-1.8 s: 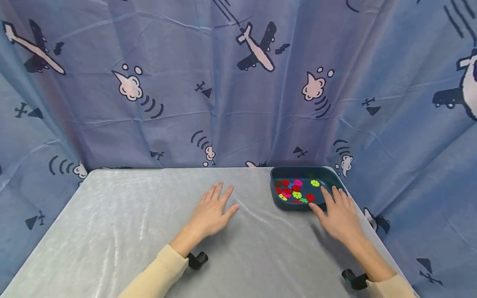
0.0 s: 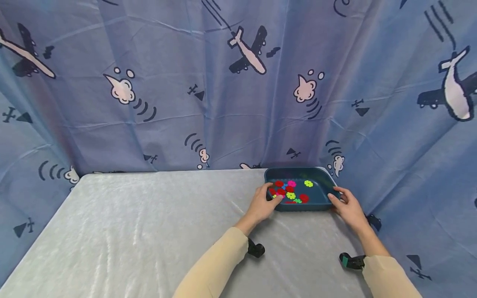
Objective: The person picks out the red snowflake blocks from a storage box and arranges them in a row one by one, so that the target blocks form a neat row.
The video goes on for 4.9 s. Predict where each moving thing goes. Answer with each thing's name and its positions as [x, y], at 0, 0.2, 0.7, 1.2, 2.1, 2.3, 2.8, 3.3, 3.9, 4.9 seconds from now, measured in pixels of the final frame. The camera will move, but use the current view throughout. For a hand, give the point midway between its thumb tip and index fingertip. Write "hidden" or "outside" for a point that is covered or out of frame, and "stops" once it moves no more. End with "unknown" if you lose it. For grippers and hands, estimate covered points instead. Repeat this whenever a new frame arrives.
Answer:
dark teal storage box: [303, 189] [303, 188] [301, 189] [285, 190] [243, 193] [233, 193] [213, 205] [203, 212] stops
left hand: [285, 189] [285, 190] [282, 189] [266, 188] [219, 193] [209, 195] [186, 207] [176, 214] [176, 216] [176, 211]
right hand: [339, 190] [338, 190] [337, 192] [322, 191] [283, 193] [274, 195] [254, 203] [244, 210] [246, 204] [218, 212]

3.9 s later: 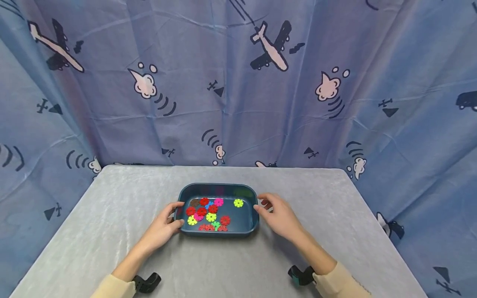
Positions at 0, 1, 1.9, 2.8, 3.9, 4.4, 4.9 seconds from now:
red snowflake block: [225, 220] [225, 220] [225, 221] [222, 212] [266, 192] [268, 197] [266, 197]
right hand: [262, 203] [234, 209] [231, 221] [233, 208] [277, 190] stops

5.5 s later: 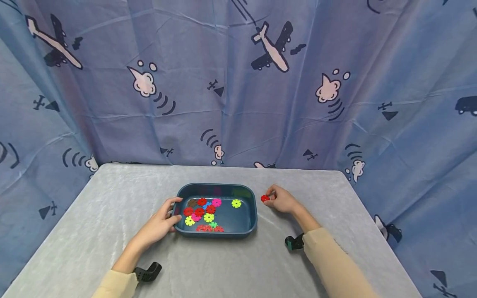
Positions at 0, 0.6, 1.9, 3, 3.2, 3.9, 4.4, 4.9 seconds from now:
red snowflake block: [218, 229] [218, 229] [218, 229] [218, 225] [219, 222] [224, 213] [245, 200] [268, 192]
right hand: [274, 199] [273, 197] [226, 220] [225, 224] [225, 221] [232, 212] [253, 200] [277, 192]

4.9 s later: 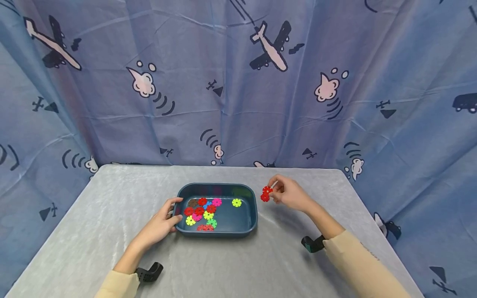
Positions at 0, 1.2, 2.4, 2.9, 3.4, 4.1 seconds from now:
right hand: [277, 191] [284, 196] [272, 187] [245, 196] [221, 211] [218, 225]

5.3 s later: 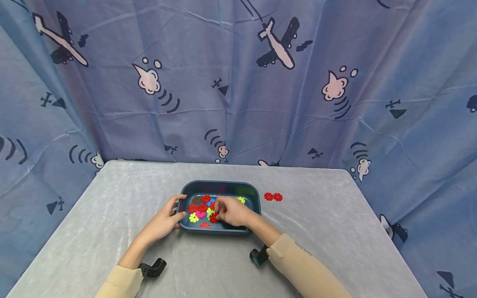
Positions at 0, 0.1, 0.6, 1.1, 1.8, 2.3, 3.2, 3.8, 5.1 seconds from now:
red snowflake block: [214, 219] [215, 217] [225, 210] [250, 199] [285, 194] [288, 199] stops
right hand: [225, 215] [225, 213] [236, 204] [261, 196] [296, 192] [299, 195] [298, 194] [288, 187] [221, 206]

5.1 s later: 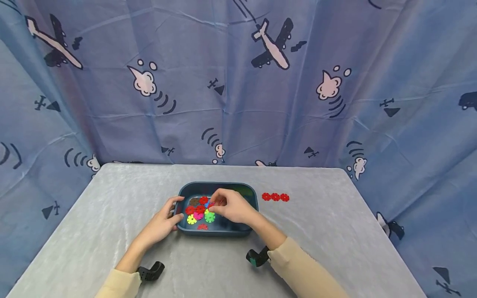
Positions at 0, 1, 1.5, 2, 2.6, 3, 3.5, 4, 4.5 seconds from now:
red snowflake block: [203, 227] [203, 227] [203, 225] [203, 225] [204, 218] [219, 205] [247, 201] [277, 191] [292, 192]
right hand: [219, 206] [211, 225] [211, 224] [211, 223] [213, 214] [229, 203] [257, 198] [286, 190] [302, 190]

